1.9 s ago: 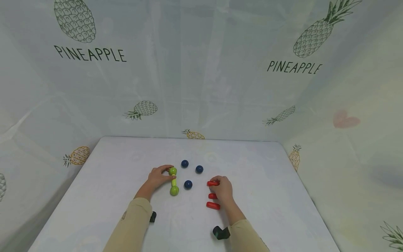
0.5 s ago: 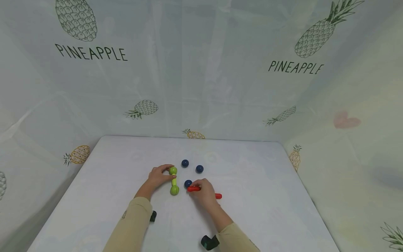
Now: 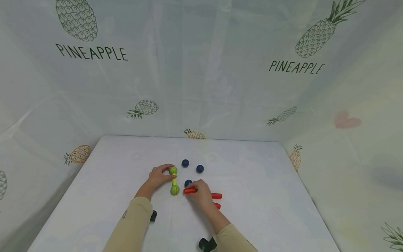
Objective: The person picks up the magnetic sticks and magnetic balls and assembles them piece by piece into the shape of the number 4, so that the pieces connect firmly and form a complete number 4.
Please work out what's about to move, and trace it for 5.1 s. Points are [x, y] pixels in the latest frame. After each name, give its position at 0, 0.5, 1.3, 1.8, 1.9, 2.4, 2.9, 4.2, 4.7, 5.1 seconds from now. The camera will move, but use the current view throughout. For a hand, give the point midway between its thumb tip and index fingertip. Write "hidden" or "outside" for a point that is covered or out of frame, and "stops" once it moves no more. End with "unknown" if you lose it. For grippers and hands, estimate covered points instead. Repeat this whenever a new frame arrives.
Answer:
blue magnetic ball: [188, 183] [187, 183] [183, 182] [182, 178] [182, 178] [182, 178] [183, 179] [189, 177] [194, 181] [195, 184]
right hand: [186, 195] [184, 196] [183, 193] [183, 192] [183, 192] [182, 188] [182, 183] [187, 177] [191, 180] [192, 186]

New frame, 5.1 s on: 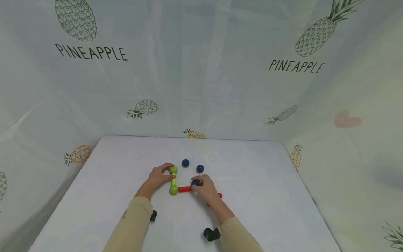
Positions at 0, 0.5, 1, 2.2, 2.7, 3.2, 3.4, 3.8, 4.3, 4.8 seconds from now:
red magnetic stick: [220, 195] [220, 195] [220, 195] [220, 195] [220, 195] [215, 196] [215, 196] [213, 194] [206, 186] [201, 178]
right hand: [192, 186] [192, 190] [192, 190] [206, 193] [212, 198] [213, 200] [213, 200] [211, 198] [204, 188] [200, 179]

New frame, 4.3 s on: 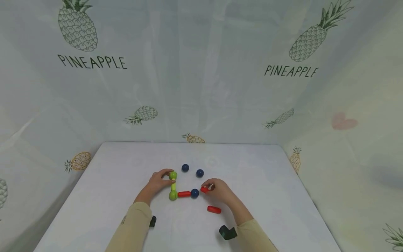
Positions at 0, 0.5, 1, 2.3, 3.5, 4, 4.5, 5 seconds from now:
red magnetic stick: [206, 190] [201, 183] [197, 180] [194, 182] stops
right hand: [204, 193] [199, 184] [197, 179] [195, 181] [202, 176] [200, 175] stops

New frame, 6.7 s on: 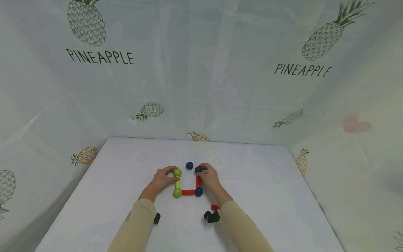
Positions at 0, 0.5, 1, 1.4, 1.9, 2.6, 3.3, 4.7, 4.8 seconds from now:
left hand: [178, 176] [178, 176] [178, 176] [177, 176] [177, 176] [178, 175] [176, 174] [176, 189] [177, 191]
right hand: [199, 171] [199, 171] [199, 172] [198, 172] [198, 173] [201, 171] [209, 178] [211, 200] [212, 201]

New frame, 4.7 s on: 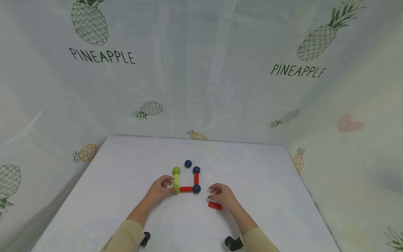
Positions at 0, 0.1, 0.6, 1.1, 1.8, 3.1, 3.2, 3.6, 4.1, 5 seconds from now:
red magnetic stick: [215, 206] [215, 206] [215, 206] [213, 205] [214, 204] [204, 199] [203, 198] [200, 199] [198, 200] [196, 199]
right hand: [209, 197] [210, 197] [211, 201] [211, 206] [211, 208] [202, 202] [201, 201] [199, 199] stops

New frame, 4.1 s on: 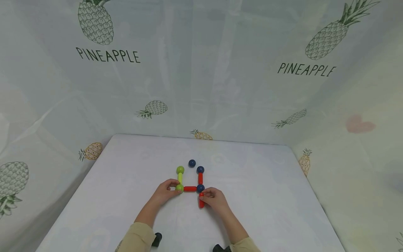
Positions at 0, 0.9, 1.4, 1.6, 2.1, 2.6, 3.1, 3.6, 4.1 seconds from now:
right hand: [202, 199] [201, 198] [201, 198] [201, 198] [202, 195] [201, 185] [196, 175] [195, 169] [193, 165]

